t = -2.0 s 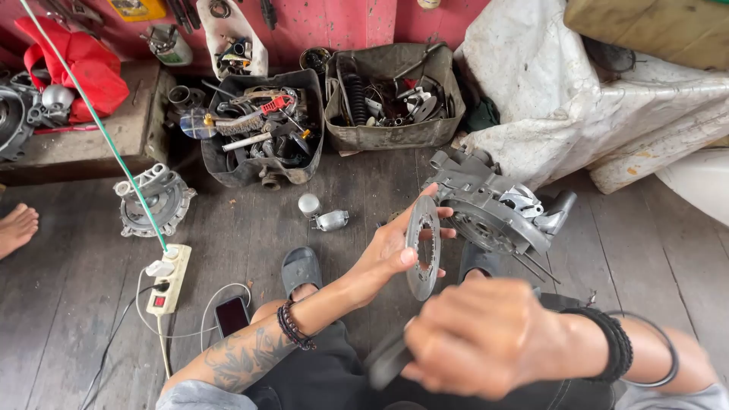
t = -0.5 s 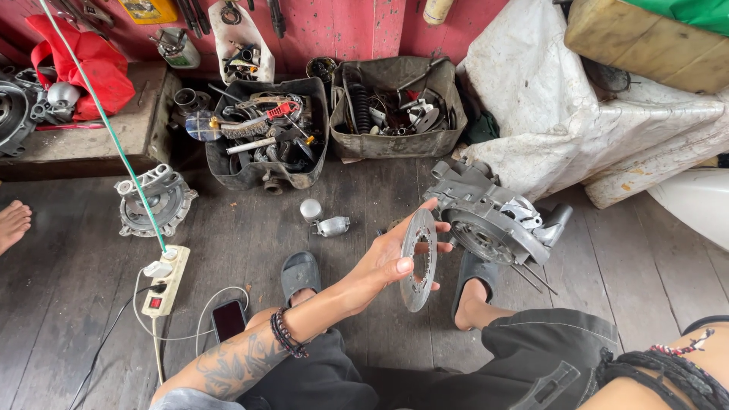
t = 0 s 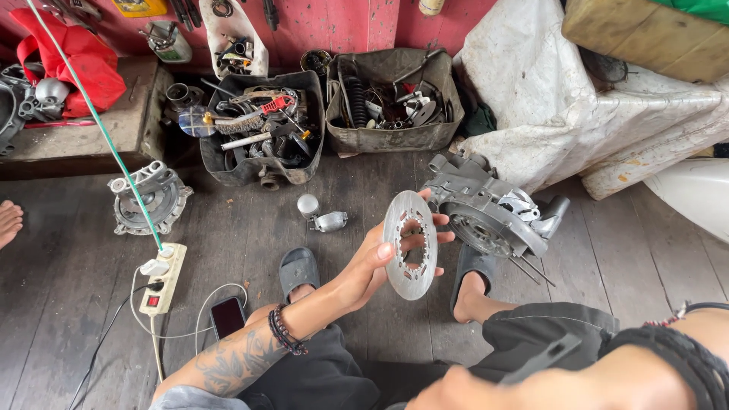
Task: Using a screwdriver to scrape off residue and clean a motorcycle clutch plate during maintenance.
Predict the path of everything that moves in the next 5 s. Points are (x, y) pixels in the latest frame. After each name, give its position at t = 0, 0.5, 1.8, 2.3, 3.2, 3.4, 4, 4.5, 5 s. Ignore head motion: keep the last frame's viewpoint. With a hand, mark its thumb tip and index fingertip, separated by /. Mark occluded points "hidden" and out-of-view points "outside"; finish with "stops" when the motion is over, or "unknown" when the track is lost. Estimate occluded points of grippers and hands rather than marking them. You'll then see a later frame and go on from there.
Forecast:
silver toothed clutch plate: (410, 245) (405, 251) (431, 262) (432, 268) (429, 262) (431, 266) (431, 272) (429, 268) (417, 253)
small black brush: (535, 363) (460, 264) (472, 277) (473, 274) (466, 278) (468, 260) (466, 250) (469, 237) (463, 234)
left hand: (394, 254)/(429, 191) (406, 303)/(408, 187) (434, 309)/(436, 203) (431, 313)/(445, 210) (426, 307)/(444, 209) (428, 307)/(445, 211) (429, 310)/(449, 219) (434, 324)/(445, 211) (411, 288)/(428, 198)
right hand: (429, 369)/(401, 363) (445, 274)/(449, 263) (443, 281)/(447, 276) (445, 270)/(450, 267) (444, 275)/(448, 273) (442, 262)/(447, 259) (446, 250)/(449, 247) (453, 232)/(459, 235) (449, 227)/(453, 230)

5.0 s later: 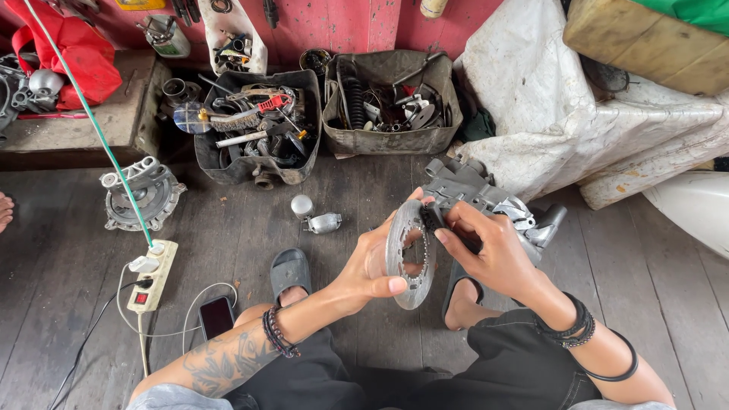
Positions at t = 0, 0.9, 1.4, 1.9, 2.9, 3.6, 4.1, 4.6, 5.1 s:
silver toothed clutch plate: (411, 254) (393, 230) (414, 236) (428, 267) (430, 268) (424, 269) (424, 269) (422, 263) (423, 271)
small black brush: (458, 236) (454, 261) (454, 284) (464, 280) (464, 247) (460, 281) (459, 267) (458, 279) (460, 272)
left hand: (404, 289)/(424, 199) (377, 251)/(399, 175) (417, 292)/(417, 186) (427, 317)/(442, 206) (429, 326)/(441, 208) (423, 326)/(439, 205) (426, 318)/(436, 204) (421, 315)/(433, 200) (421, 329)/(439, 202)
right hand: (444, 228)/(448, 232) (441, 259)/(448, 260) (435, 290)/(439, 291) (439, 280)/(443, 272) (445, 246)/(450, 246) (437, 277)/(441, 271) (439, 261)/(445, 262) (436, 276)/(441, 273) (438, 272)/(443, 269)

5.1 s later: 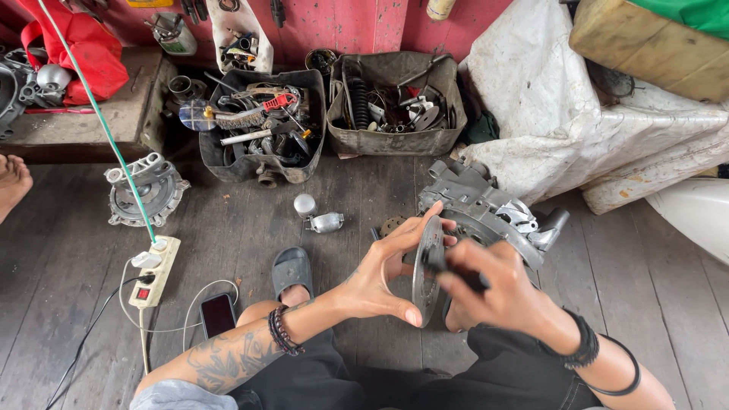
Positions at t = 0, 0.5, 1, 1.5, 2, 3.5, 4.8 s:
small black brush: (465, 273) (469, 252) (467, 264) (466, 252) (464, 249) (462, 281) (455, 246)
left hand: (426, 329)/(445, 203) (425, 331)/(444, 207) (420, 321)/(450, 217) (420, 321)/(442, 203) (426, 315)/(439, 202) (428, 333)/(444, 209) (418, 303)/(441, 222)
right hand: (443, 273)/(447, 270) (450, 249)/(453, 247) (445, 256)/(446, 256) (449, 246)/(456, 250) (445, 245)/(452, 250) (440, 275)/(450, 274) (439, 238)/(444, 243)

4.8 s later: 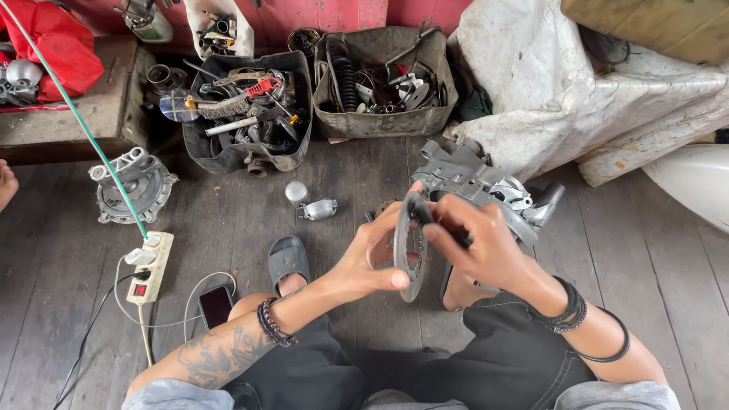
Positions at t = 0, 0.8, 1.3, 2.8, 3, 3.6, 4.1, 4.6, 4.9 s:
silver toothed clutch plate: (411, 246) (415, 253) (418, 256) (420, 259) (405, 239) (394, 223) (388, 218) (389, 228) (402, 239)
small black brush: (449, 229) (452, 245) (454, 276) (455, 280) (448, 295) (443, 286) (446, 268) (451, 250) (458, 229)
left hand: (411, 291)/(434, 205) (412, 286)/(440, 216) (411, 314)/(442, 200) (423, 327)/(430, 197) (406, 302)/(410, 178) (392, 266)/(398, 171) (375, 243)/(398, 171) (374, 274)/(403, 166) (384, 277)/(417, 176)
right hand: (431, 221)/(437, 226) (434, 240)/(442, 244) (434, 272)/(440, 272) (435, 284)/(446, 278) (428, 300)/(437, 292) (430, 290)/(439, 284) (436, 275)/(442, 268) (439, 254)/(445, 248) (444, 230)/(455, 228)

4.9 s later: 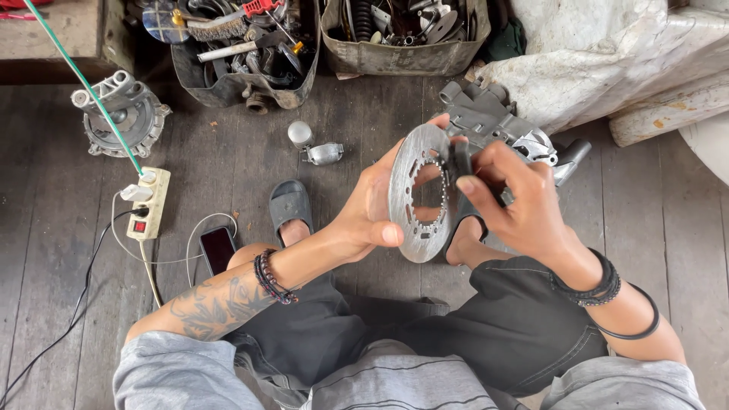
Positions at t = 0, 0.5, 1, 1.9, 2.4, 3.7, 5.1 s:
silver toothed clutch plate: (421, 194) (426, 148) (475, 165) (443, 201) (457, 217) (453, 218) (438, 189)
small black brush: (481, 184) (514, 189) (539, 195) (493, 177) (497, 179) (499, 181) (476, 243)
left hand: (401, 238)/(442, 119) (375, 167)/(418, 109) (442, 278)/(454, 138) (432, 277)/(460, 129) (446, 293)/(474, 148) (441, 290)/(466, 148) (444, 262)/(450, 120)
right hand: (464, 184)/(478, 182) (467, 191)/(482, 183) (528, 147)/(523, 169) (481, 175)/(492, 167) (489, 188)/(500, 187) (477, 183)/(482, 184) (455, 251)/(465, 245)

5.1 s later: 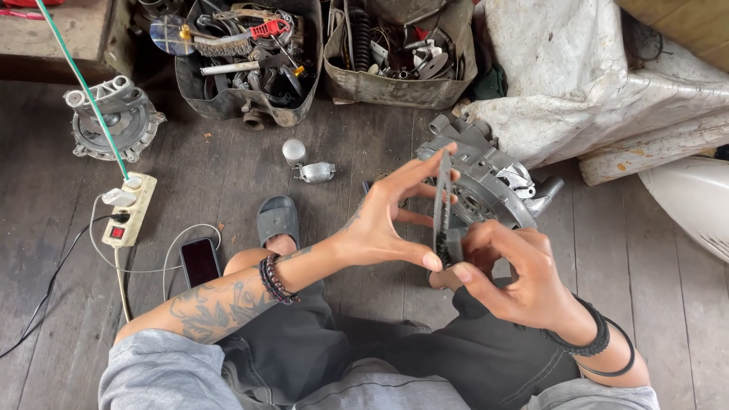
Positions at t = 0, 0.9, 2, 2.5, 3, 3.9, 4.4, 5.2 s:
silver toothed clutch plate: (443, 207) (448, 231) (444, 237) (443, 239) (444, 238) (444, 241) (445, 239) (438, 233)
small black brush: (476, 257) (481, 255) (486, 229) (492, 227) (484, 241) (467, 283) (490, 225) (477, 244)
left hand: (447, 274)/(455, 147) (438, 296)/(469, 165) (424, 301)/(476, 219) (427, 307)/(477, 201) (432, 305)/(476, 187) (429, 311)/(473, 183) (428, 305)/(479, 200) (428, 295)/(474, 197)
right hand: (457, 264)/(465, 260) (467, 265)/(479, 261) (466, 241)/(475, 233) (473, 237)/(481, 216) (465, 244)/(484, 216) (458, 271)/(454, 254) (469, 233)/(487, 209) (458, 238)/(471, 212)

